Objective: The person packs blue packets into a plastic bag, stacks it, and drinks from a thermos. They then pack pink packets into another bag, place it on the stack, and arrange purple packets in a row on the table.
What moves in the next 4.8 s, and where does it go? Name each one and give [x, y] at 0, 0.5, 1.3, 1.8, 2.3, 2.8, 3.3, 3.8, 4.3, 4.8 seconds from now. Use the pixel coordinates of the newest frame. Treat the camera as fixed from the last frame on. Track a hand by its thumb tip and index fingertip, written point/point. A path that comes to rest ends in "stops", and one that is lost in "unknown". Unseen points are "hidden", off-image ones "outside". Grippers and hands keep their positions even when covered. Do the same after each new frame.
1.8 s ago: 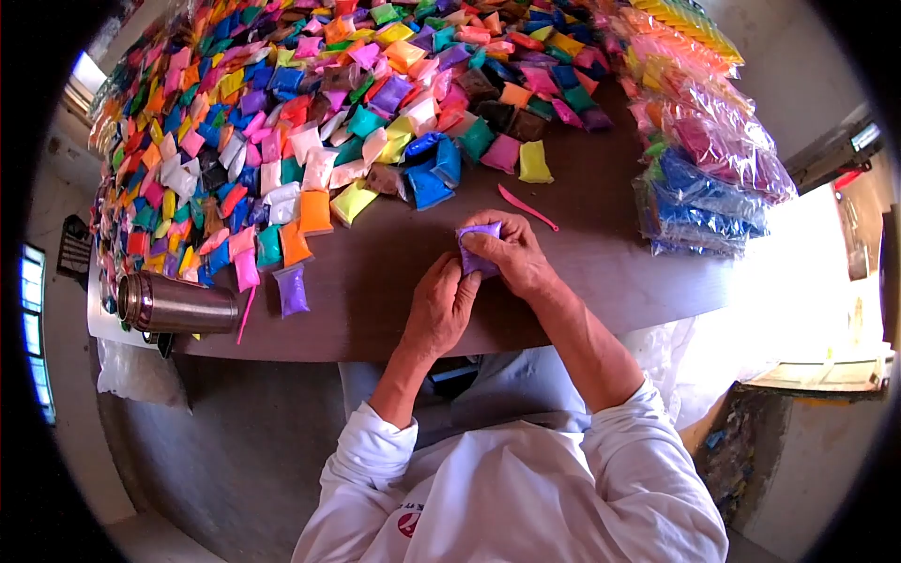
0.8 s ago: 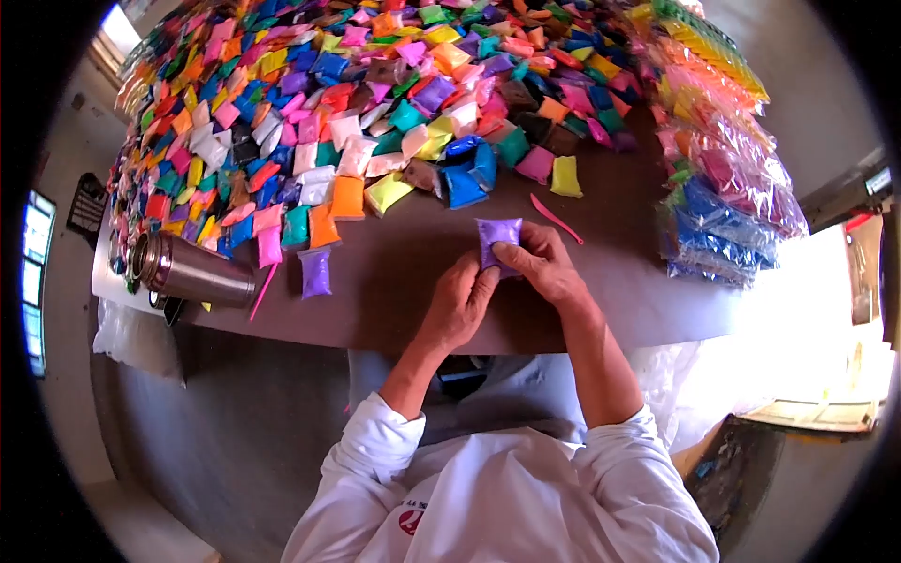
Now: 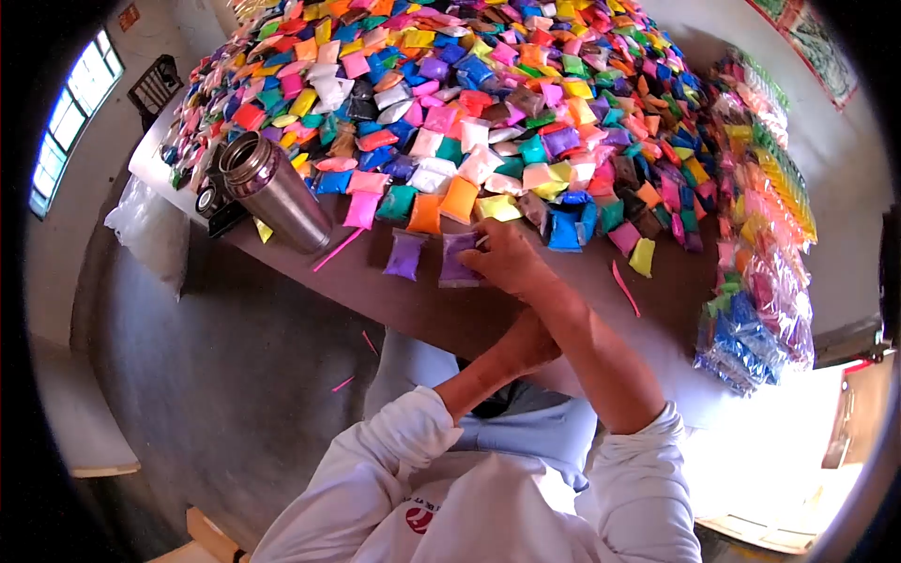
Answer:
purple packet: [460, 259] [448, 255] [440, 261] [441, 267] [432, 263] [441, 266] stops
purple packet: [693, 242] [693, 242] [693, 242] [693, 242] [693, 242] [693, 242] [693, 242] [690, 241] [668, 271] [589, 320]
left hand: [572, 331]/[577, 314] [574, 332]/[574, 323] [572, 347]/[571, 335] [576, 343]/[576, 335] [571, 341]/[565, 335] [577, 335]/[573, 331] [585, 334]/[577, 328] [585, 333]/[576, 328] [583, 332]/[576, 327] [588, 328]/[580, 316]
right hand: [465, 255]/[474, 237] [459, 264]/[453, 246] [449, 283]/[446, 263] [476, 250]/[477, 235] [440, 280]/[436, 255] [624, 220]/[634, 203] [693, 246]/[711, 239] [688, 235]/[703, 240] [669, 268]/[685, 262] [595, 321]/[593, 304]

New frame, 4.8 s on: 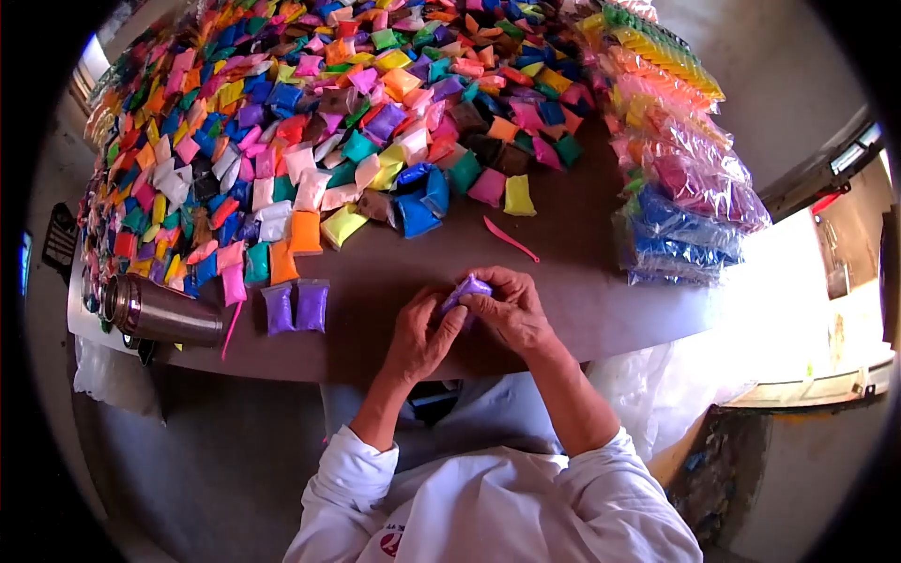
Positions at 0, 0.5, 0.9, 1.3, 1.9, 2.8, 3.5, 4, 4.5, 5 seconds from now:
purple packet: [311, 305] [311, 305] [311, 305] [311, 305] [311, 305] [311, 305] [311, 305] [311, 305] [302, 310] [286, 311]
purple packet: [466, 297] [468, 290] [466, 292] [469, 291] [469, 295] [461, 247] [354, 276] [345, 302] [324, 311] [306, 314]
left hand: [462, 308]/[456, 297] [457, 306]/[452, 296] [455, 307]/[453, 305] [456, 309]/[455, 308] [456, 306]/[456, 309] [462, 314]/[457, 311] [466, 327]/[465, 320] [471, 332]/[466, 299] [466, 327]/[463, 297] [469, 327]/[468, 306]
right hand: [468, 298]/[462, 279] [464, 294]/[458, 293] [460, 272]/[456, 285] [461, 283]/[458, 305] [475, 276]/[470, 305] [451, 266]/[453, 249] [358, 284]/[358, 268] [366, 320]/[350, 290] [337, 321]/[322, 300] [316, 319]/[307, 302]

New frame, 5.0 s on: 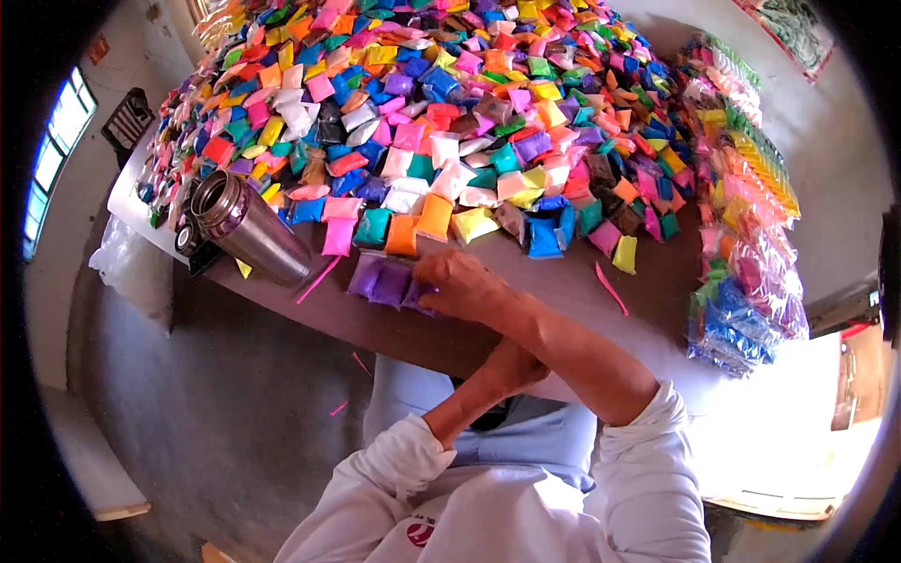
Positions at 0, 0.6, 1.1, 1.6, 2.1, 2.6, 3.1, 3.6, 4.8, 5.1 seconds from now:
purple packet: [418, 293] [415, 290] [412, 288] [399, 290] [410, 286] stops
purple packet: [532, 145] [532, 145] [532, 145] [532, 145] [531, 145] [542, 142] [562, 310] [553, 334] [569, 332] [571, 329]
left hand: [556, 354]/[560, 335] [562, 364]/[560, 357] [563, 361]/[571, 347] [564, 363]/[558, 352] [564, 351]/[561, 347] [543, 328]/[545, 339] [554, 332]/[550, 339] [565, 349]/[556, 337] [561, 341]/[552, 338] [567, 345]/[559, 340]
right hand: [425, 301]/[423, 282] [377, 306]/[366, 280] [416, 293]/[410, 272] [410, 294]/[408, 280] [545, 151]/[548, 130] [550, 148]/[557, 131] [574, 310]/[569, 301] [566, 343]/[558, 334] [574, 341]/[559, 341] [575, 338]/[562, 337]

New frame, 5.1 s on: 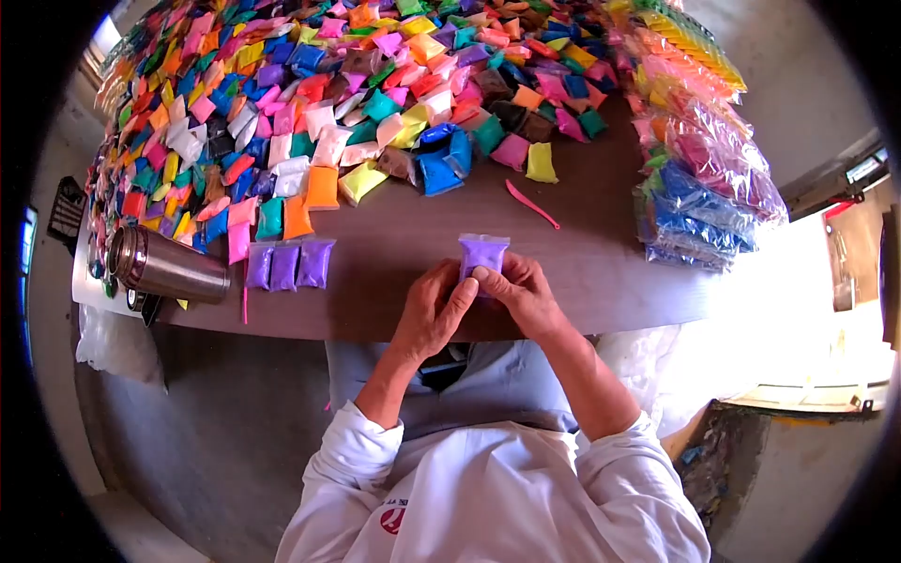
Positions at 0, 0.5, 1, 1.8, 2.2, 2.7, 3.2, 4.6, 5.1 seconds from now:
purple packet: [483, 260] [483, 259] [491, 231] [352, 230] [354, 256] stops
left hand: [474, 280]/[470, 277] [472, 280]/[469, 280] [470, 283]/[471, 279] [480, 305]/[478, 291] [478, 304]/[473, 296] [484, 310]/[480, 287] [482, 315]/[480, 294] [486, 305]/[482, 302] [486, 303]/[481, 302]
right hand: [480, 269]/[470, 272] [489, 239]/[481, 247] [476, 246]/[478, 231] [349, 245]/[349, 220] [351, 258]/[355, 234] [352, 258]/[356, 231] [353, 242]/[359, 227] [576, 77]/[576, 68] [564, 74]/[560, 61]

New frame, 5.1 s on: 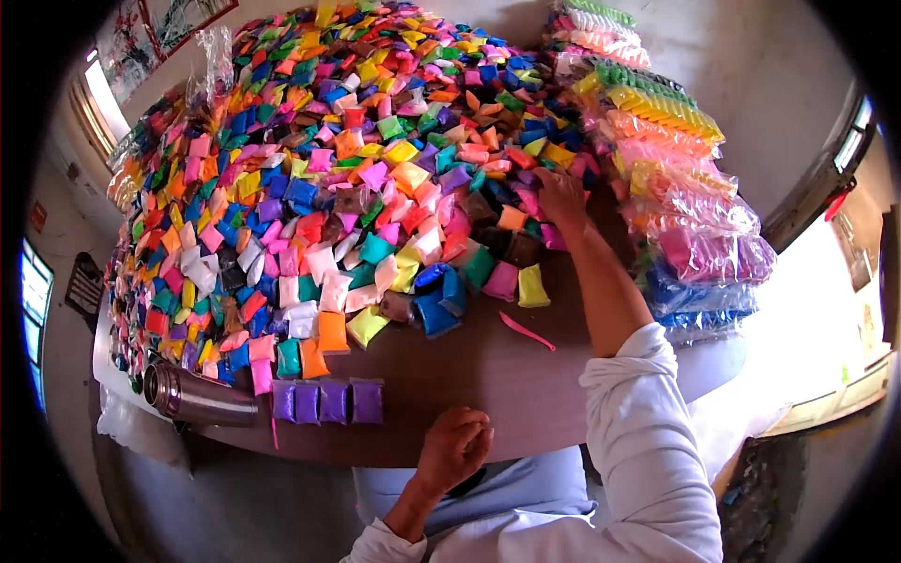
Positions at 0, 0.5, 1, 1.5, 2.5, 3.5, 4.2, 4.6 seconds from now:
purple packet: hidden [514, 356] [493, 405] [488, 413] [487, 400] [402, 393] [395, 398] [387, 399]
left hand: [488, 431]/[484, 431] [475, 427]/[476, 419] [475, 429]/[471, 429] [475, 429]/[474, 421] [473, 421]/[473, 421] [487, 437]/[483, 428] stops
right hand: [544, 182]/[539, 168] [533, 343]/[520, 340] [501, 397]/[499, 402] [475, 418]/[480, 415] [478, 400]/[475, 402] [400, 396]/[409, 364] [396, 388]/[404, 360] [404, 361]/[410, 352]

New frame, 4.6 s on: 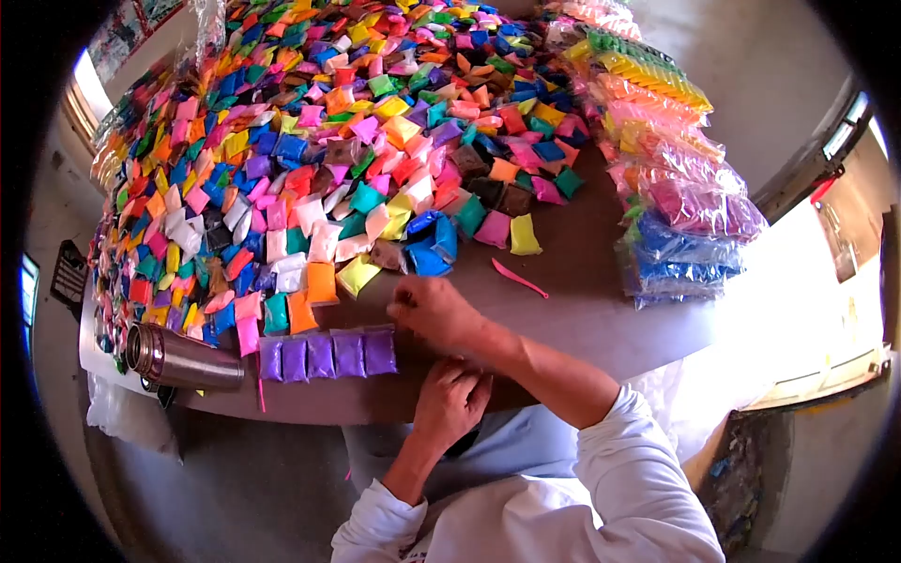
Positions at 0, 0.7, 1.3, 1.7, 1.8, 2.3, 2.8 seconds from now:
purple packet: [445, 134] [442, 135] [467, 266] [480, 347] stops
right hand: [396, 308]/[402, 299] [452, 140]/[441, 116] [481, 273]/[465, 263] [491, 358]/[477, 344] [492, 365]/[478, 351] [491, 351]/[479, 349] [496, 344]/[484, 347]

